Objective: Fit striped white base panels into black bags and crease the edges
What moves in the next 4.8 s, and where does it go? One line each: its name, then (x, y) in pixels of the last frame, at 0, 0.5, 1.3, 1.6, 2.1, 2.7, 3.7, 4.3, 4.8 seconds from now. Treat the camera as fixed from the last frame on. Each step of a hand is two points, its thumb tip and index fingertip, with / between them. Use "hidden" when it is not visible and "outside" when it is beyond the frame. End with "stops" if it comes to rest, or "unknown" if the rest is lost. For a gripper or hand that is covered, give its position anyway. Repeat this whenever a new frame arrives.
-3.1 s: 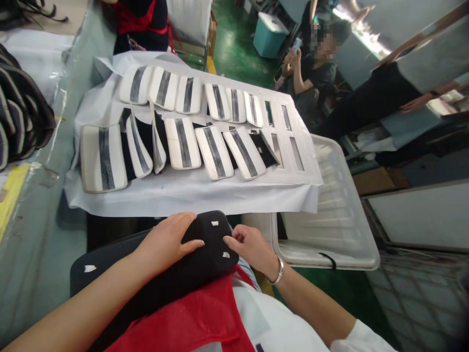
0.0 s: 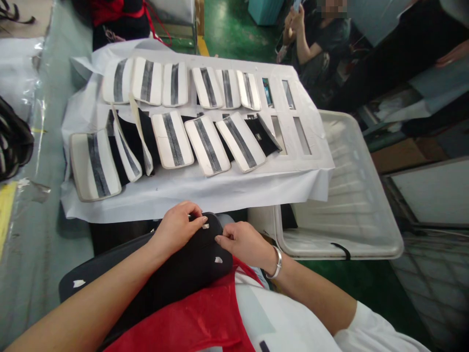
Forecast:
black bag base with white tabs: (147, 272) (150, 277) (147, 280) (144, 281) (138, 284) (142, 278) (144, 275) (120, 289) (115, 298)
left hand: (205, 216)/(201, 221) (206, 218)/(200, 221) (207, 222)/(206, 215) (218, 266)/(225, 251) (216, 277)/(223, 254) (209, 283)/(218, 255) (68, 292)/(69, 269) (34, 341)/(52, 308) (41, 325)/(49, 326)
right hand: (218, 238)/(229, 247) (226, 263)/(236, 275) (228, 263)/(235, 276) (239, 257)/(239, 274) (226, 265)/(233, 279) (229, 261)/(236, 266) (133, 300)/(130, 253) (55, 305)/(54, 274) (71, 281)/(76, 259)

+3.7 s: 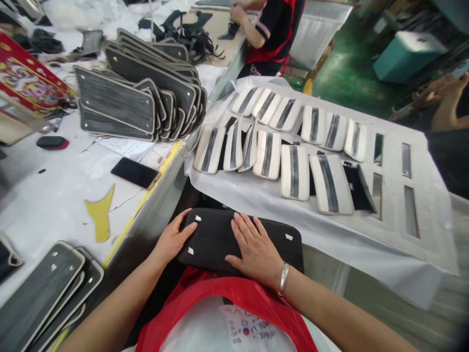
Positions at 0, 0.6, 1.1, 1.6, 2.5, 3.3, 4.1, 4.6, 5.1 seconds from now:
black bag base with white tabs: (238, 244) (230, 243) (227, 247) (234, 242) (231, 239) (227, 243) (230, 248) (231, 243) (240, 244)
left hand: (196, 222)/(192, 208) (175, 239)/(181, 226) (185, 232)/(182, 235) (201, 229)/(193, 229) (184, 231)/(181, 226) (182, 240)/(181, 228) (194, 236)/(201, 220) (196, 235)/(199, 215) (197, 219)/(193, 205)
right hand: (228, 257)/(234, 223) (192, 226)/(192, 207) (202, 217)/(204, 205) (207, 222)/(209, 206) (202, 234)/(199, 214) (188, 248)/(183, 229) (213, 243)/(214, 220) (265, 254)/(270, 228) (292, 241)/(286, 238)

